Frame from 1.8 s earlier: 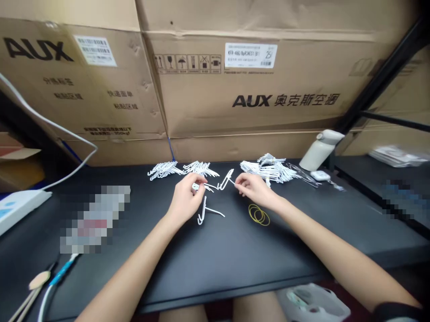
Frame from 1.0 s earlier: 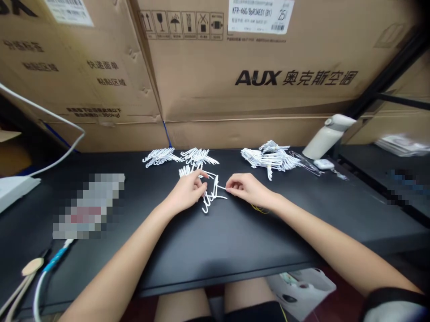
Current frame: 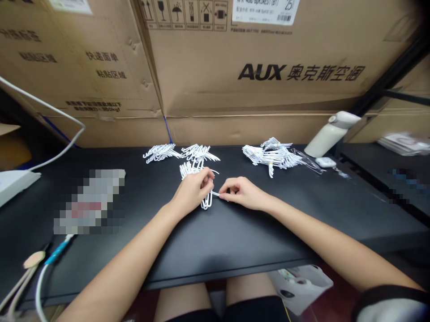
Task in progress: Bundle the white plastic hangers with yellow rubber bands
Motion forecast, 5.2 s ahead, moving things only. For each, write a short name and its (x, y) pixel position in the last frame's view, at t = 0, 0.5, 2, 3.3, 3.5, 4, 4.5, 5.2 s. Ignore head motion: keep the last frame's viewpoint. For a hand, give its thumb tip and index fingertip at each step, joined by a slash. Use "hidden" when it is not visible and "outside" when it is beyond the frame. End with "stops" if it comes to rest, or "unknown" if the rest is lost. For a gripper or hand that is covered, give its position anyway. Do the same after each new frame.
bunch of white plastic hangers: (208, 197) (211, 179) (213, 175) (206, 193) (207, 193) (210, 185) (213, 180) (213, 179)
white plastic hanger: hidden hidden hidden hidden (216, 167) (226, 168) hidden hidden
left hand: (211, 182)/(213, 182) (212, 171)/(207, 169) (217, 176)/(215, 172) (223, 192)/(225, 190) (224, 192)/(225, 187) (222, 182)/(220, 179) (221, 179)/(217, 173) (220, 178)/(217, 170)
right hand: (220, 197)/(220, 199) (221, 186)/(221, 188) (227, 179)/(224, 181) (214, 171)/(214, 174) (228, 172)/(227, 175) (237, 171)/(239, 173) (232, 179)/(234, 181) (229, 176)/(229, 178)

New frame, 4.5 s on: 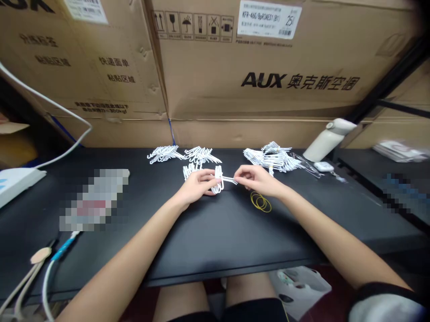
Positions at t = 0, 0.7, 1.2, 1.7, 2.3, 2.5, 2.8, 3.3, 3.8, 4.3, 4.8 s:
bunch of white plastic hangers: (218, 180) (218, 179) (219, 182) (220, 187) (221, 191) (221, 192) (218, 187) (219, 187) (219, 183) (218, 184) (220, 189)
white plastic hanger: hidden hidden hidden hidden (207, 170) (220, 170) (236, 167) (225, 181) hidden hidden hidden
left hand: (224, 179)/(220, 174) (224, 178)/(220, 171) (226, 185)/(225, 178) (227, 188)/(227, 186) unknown
right hand: (235, 180)/(236, 183) (232, 177)/(232, 179) (232, 181)/(229, 182) (230, 170)/(229, 179) (220, 175)/(218, 176) (232, 176)/(230, 175) (243, 177)/(243, 176) (238, 187)/(234, 187) (236, 182)/(234, 180) (233, 183)/(235, 180) (216, 170)/(216, 172)

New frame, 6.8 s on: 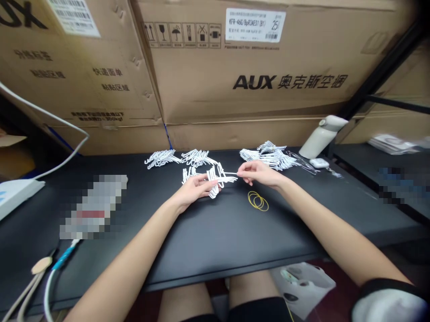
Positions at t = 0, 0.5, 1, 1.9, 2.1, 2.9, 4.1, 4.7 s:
right hand: (237, 175)/(240, 178) (234, 176)/(237, 180) (234, 179)/(237, 181) (234, 178)/(236, 180) (233, 178)/(236, 181) (234, 181)/(235, 182) (227, 184)/(225, 194) (231, 170)/(225, 186)

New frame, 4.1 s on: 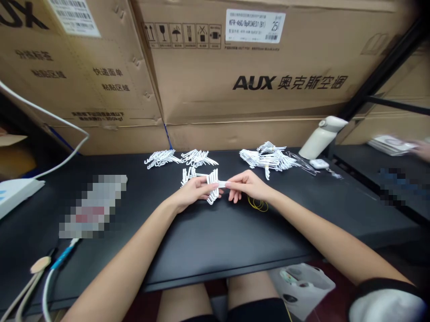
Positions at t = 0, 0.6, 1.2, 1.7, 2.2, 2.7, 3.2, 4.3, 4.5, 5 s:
bunch of white plastic hangers: (214, 186) (213, 186) (213, 185) (212, 184) (212, 184) (200, 171) (195, 166) (201, 174) (207, 179) (215, 181)
white plastic hanger: hidden hidden hidden hidden hidden hidden hidden (228, 175) (235, 157) (220, 172)
left hand: (220, 184)/(223, 184) (219, 185)/(223, 186) (219, 183)/(221, 185) (218, 181)/(219, 183) (218, 180)/(218, 182) (198, 166)/(208, 166) (189, 163)/(202, 163) (199, 167)/(208, 168) (209, 174)/(215, 175) (218, 180)/(220, 179)
right hand: (226, 185)/(224, 194) (230, 170)/(224, 186) (239, 160)/(227, 174) (241, 156)/(229, 171) (240, 158)/(229, 172) (225, 176)/(224, 177) (206, 176)/(205, 177) (237, 171)/(239, 171) (244, 160)/(245, 161) (232, 172)/(233, 173)

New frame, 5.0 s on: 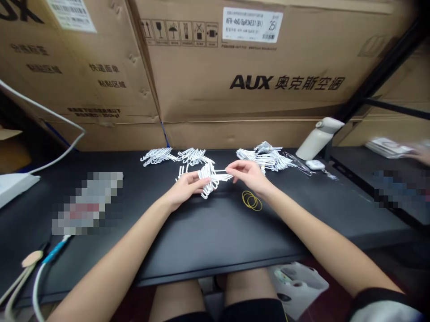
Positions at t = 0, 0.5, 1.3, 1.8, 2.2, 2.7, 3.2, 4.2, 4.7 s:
bunch of white plastic hangers: (209, 180) (208, 181) (208, 185) (207, 185) (205, 187) (197, 176) (196, 178) (201, 179) (201, 180)
left hand: (212, 179)/(215, 178) (213, 179)/(216, 176) (214, 185)/(216, 181) (216, 178)/(220, 181) (219, 179)/(218, 191) (200, 162)/(203, 171) (202, 164)/(204, 172) (209, 170)/(210, 175) (211, 173)/(210, 175)
right hand: (226, 171)/(227, 172) (222, 174)/(225, 176) (217, 184)/(215, 183) (215, 184)/(216, 185) (213, 188)/(215, 191) (221, 179)/(219, 173) (226, 177)/(226, 179) (221, 178)/(221, 180) (220, 180)/(218, 179)

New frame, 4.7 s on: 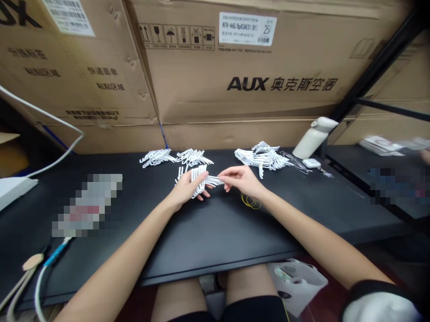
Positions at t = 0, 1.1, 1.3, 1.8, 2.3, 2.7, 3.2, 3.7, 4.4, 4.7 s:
bunch of white plastic hangers: (201, 180) (169, 164) (166, 162) (187, 171) (196, 176) (198, 176) (203, 178) (204, 178) (204, 180) (205, 182)
white plastic hanger: hidden hidden hidden (201, 179) (211, 180) (229, 162) (214, 173) hidden hidden hidden
left hand: (211, 173)/(209, 176) (173, 153)/(177, 158) (167, 154)/(171, 160) (191, 160)/(194, 165) (201, 165)/(204, 169) (203, 166)/(205, 169) (210, 172)/(210, 172) (213, 174)/(211, 173) (215, 175)/(211, 176) (216, 178)/(213, 177)
right hand: (219, 179)/(218, 179) (217, 175)/(211, 175) (202, 205)/(198, 181) (212, 189)/(208, 184) (224, 183)/(222, 185) (235, 173)/(237, 175) (226, 179)/(224, 181) (226, 176)/(225, 177) (218, 181)/(219, 183) (216, 185)/(215, 189)

